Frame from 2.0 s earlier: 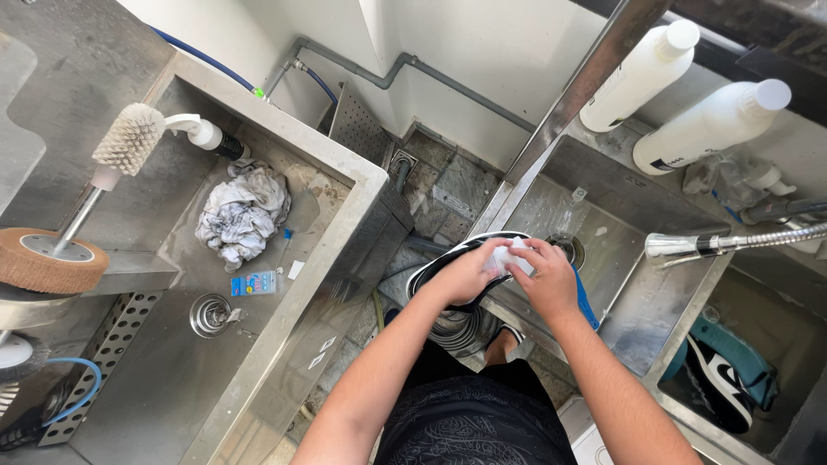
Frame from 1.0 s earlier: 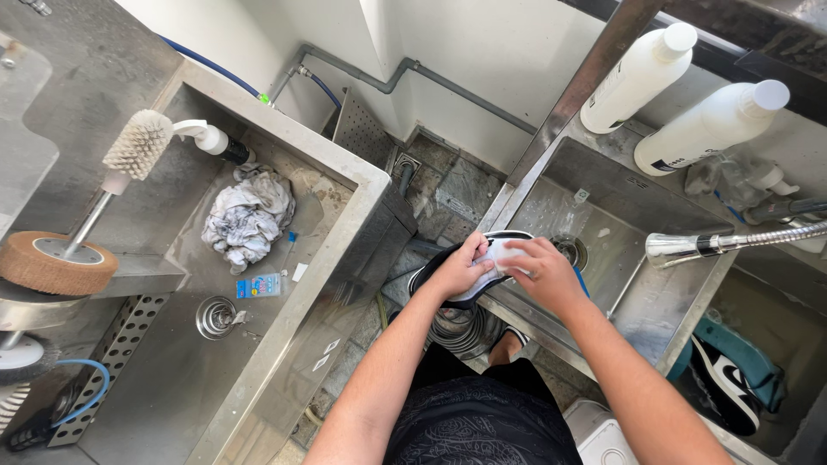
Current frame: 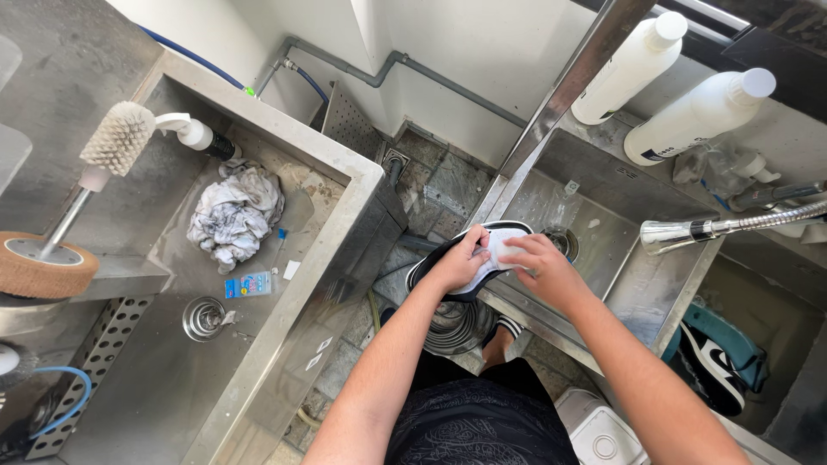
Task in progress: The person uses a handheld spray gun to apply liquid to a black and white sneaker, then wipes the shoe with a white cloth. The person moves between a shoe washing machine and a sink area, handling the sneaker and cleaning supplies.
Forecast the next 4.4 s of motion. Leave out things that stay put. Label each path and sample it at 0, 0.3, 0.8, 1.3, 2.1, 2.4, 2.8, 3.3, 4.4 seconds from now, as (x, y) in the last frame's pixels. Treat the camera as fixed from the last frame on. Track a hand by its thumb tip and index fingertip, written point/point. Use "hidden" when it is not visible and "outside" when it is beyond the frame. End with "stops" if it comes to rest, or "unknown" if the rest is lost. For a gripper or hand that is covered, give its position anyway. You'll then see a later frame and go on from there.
black and white sneaker: (470, 258) (470, 258) (470, 261) (472, 259) (464, 274) (464, 274) (466, 279) (465, 279) (448, 284)
white cleaning sponge: (508, 248) (519, 247) (506, 246) (531, 244) (519, 274) (512, 286) (520, 271) (515, 260) (496, 278)
left hand: (487, 257)/(484, 249) (484, 261)/(485, 264) (491, 257)/(489, 261) (491, 258)/(485, 260) (479, 304)/(483, 276) (490, 283)/(484, 262) (495, 267)/(490, 233) (499, 268)/(492, 238) (483, 255)/(470, 248)
right hand: (516, 270)/(501, 258) (523, 268)/(508, 255) (520, 272)/(501, 259) (530, 265)/(511, 254) (518, 289)/(511, 270) (505, 301)/(507, 279) (513, 280)/(516, 265) (511, 277)/(507, 262) (490, 286)/(495, 269)

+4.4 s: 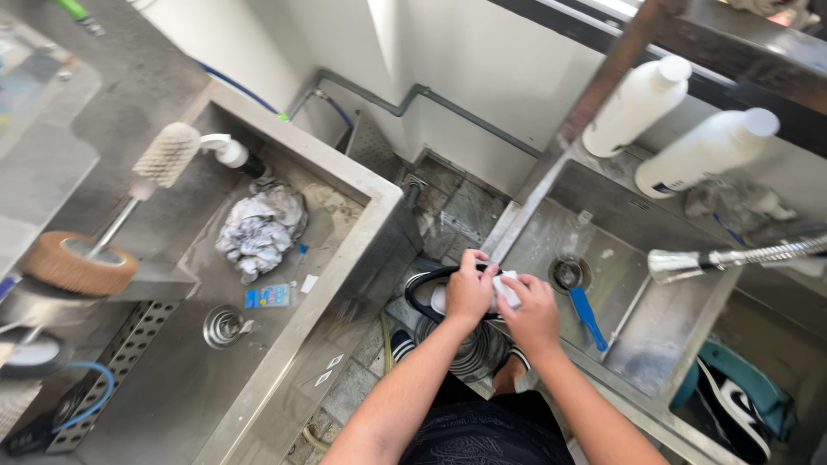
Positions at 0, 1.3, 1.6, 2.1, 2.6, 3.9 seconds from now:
black and white sneaker: (460, 293) (290, 318) (290, 318) (292, 316) (288, 318) (291, 324)
white cleaning sponge: (507, 288) (323, 279) (326, 293) (328, 275) (328, 275) (321, 291)
left hand: (495, 266)/(482, 259) (290, 283)/(283, 284) (291, 283)/(283, 284) (295, 279)/(287, 281) (300, 291)/(290, 282) (288, 336)/(285, 303)
right hand: (501, 296)/(506, 279) (324, 297)/(308, 284) (334, 306)/(315, 298) (342, 281)/(323, 281) (336, 288)/(318, 277) (316, 307)/(312, 289)

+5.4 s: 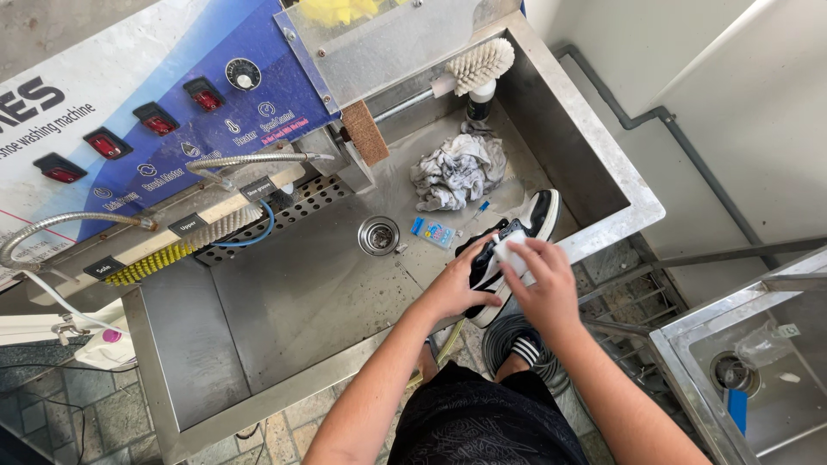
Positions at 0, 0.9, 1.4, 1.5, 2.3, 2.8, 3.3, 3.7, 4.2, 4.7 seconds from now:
black and white sneaker: (508, 257) (512, 263) (510, 264) (511, 265) (515, 260) (510, 260) (492, 263) (498, 268) (503, 266) (480, 277)
white cleaning sponge: (512, 251) (552, 228) (556, 240) (570, 218) (527, 261) (512, 267) (526, 281) (526, 257) (518, 286) (511, 283)
left hand: (500, 305)/(494, 236) (496, 302)/(503, 246) (494, 304)/(503, 244) (495, 304)/(502, 248) (493, 304)/(488, 246) (485, 311)/(493, 256) (494, 306)/(490, 272) (500, 315)/(492, 263) (493, 283)/(503, 269) (498, 265)/(497, 259)
right hand: (503, 268)/(510, 248) (549, 237)/(549, 220) (547, 254)/(540, 238) (563, 233)/(555, 217) (520, 280)/(518, 262) (508, 291)/(504, 272) (517, 294)/(521, 273) (520, 281)/(512, 260) (512, 304)/(509, 283) (503, 291)/(508, 270)

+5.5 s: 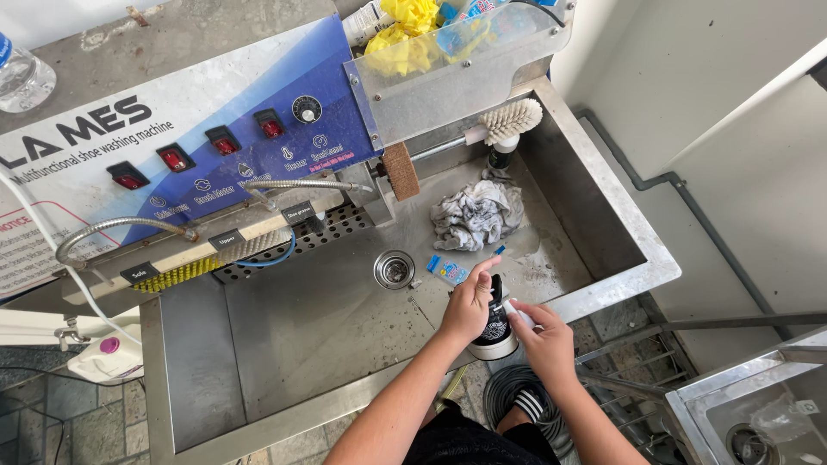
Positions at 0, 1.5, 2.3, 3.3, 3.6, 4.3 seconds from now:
black and white sneaker: (490, 318) (484, 305) (468, 300) (482, 300) (489, 292) (483, 283)
white cleaning sponge: (519, 315) (521, 312) (499, 308) (524, 297) (545, 289) (551, 297)
left hand: (485, 270)/(496, 257) (460, 260)/(484, 250) (468, 269)/(475, 253) (499, 281)/(492, 246) (537, 285)/(519, 254) (531, 326)/(539, 289)
right hand: (509, 316)/(512, 299) (518, 327)/(516, 305) (495, 318)/(497, 302) (515, 308)/(521, 286) (513, 335)/(533, 286) (536, 336)/(534, 303)

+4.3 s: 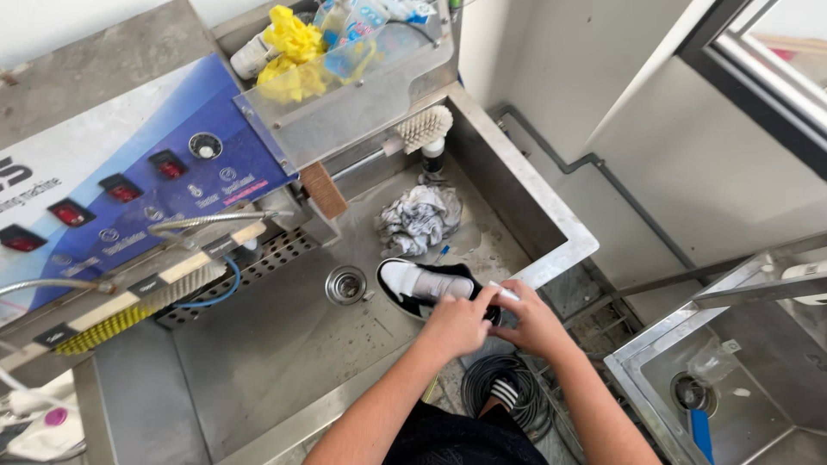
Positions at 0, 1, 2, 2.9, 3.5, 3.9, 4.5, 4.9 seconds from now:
black and white sneaker: (437, 291) (451, 306) (456, 310) (458, 307) (458, 307) (454, 308) (449, 298) (450, 300)
white cleaning sponge: (503, 292) (600, 370) (525, 282) (499, 276) (490, 292) (487, 281) (483, 277) (460, 300)
left hand: (488, 323)/(490, 287) (516, 306)/(503, 301) (482, 323)/(476, 299) (460, 283)/(469, 288) (456, 283)/(468, 288) (448, 279)/(469, 289) (459, 299)/(460, 272) (443, 285)/(461, 265)
right hand: (495, 332)/(488, 301) (635, 371)/(585, 352) (514, 296)/(517, 267) (493, 290)/(492, 272) (482, 299)/(484, 284) (477, 295)/(475, 277) (479, 287)/(481, 269) (458, 315)/(450, 299)

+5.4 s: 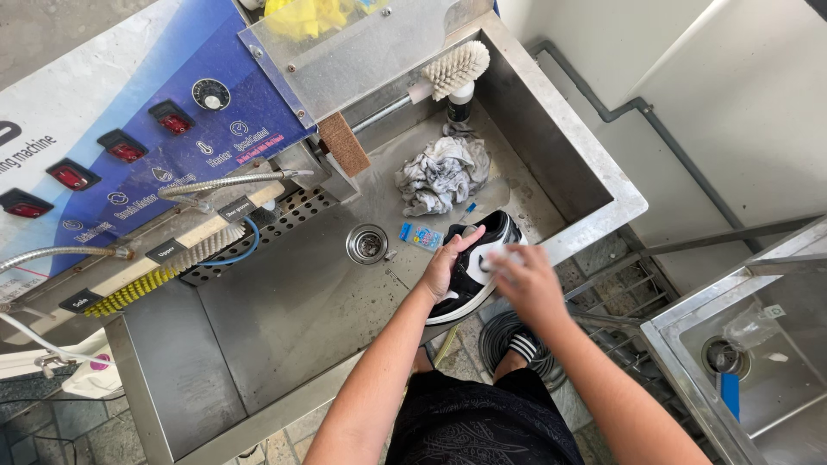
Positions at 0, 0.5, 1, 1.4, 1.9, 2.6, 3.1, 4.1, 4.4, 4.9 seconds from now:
black and white sneaker: (470, 266) (470, 268) (477, 267) (502, 256) (507, 269) (529, 267) (535, 266) (519, 269) (513, 273) (515, 274)
white cleaning sponge: (498, 262) (525, 251) (525, 245) (528, 267) (527, 300) (546, 307) (549, 305) (535, 306) (531, 307) (537, 300)
left hand: (456, 233)/(485, 229) (456, 233)/(486, 229) (464, 229)/(494, 222) (517, 242)/(526, 218) (533, 286)/(520, 267) (552, 441)/(587, 415) (410, 317)/(421, 283) (415, 283)/(410, 242) (418, 299)/(410, 257) (512, 317)/(509, 257)
right hand: (495, 273)/(491, 258) (515, 263)/(516, 245) (518, 249)/(520, 231) (522, 282)/(523, 260) (526, 320)/(533, 260) (536, 314)/(550, 281) (538, 314)/(556, 285) (528, 316)/(538, 286) (525, 317)/(534, 287) (534, 309)/(536, 283)

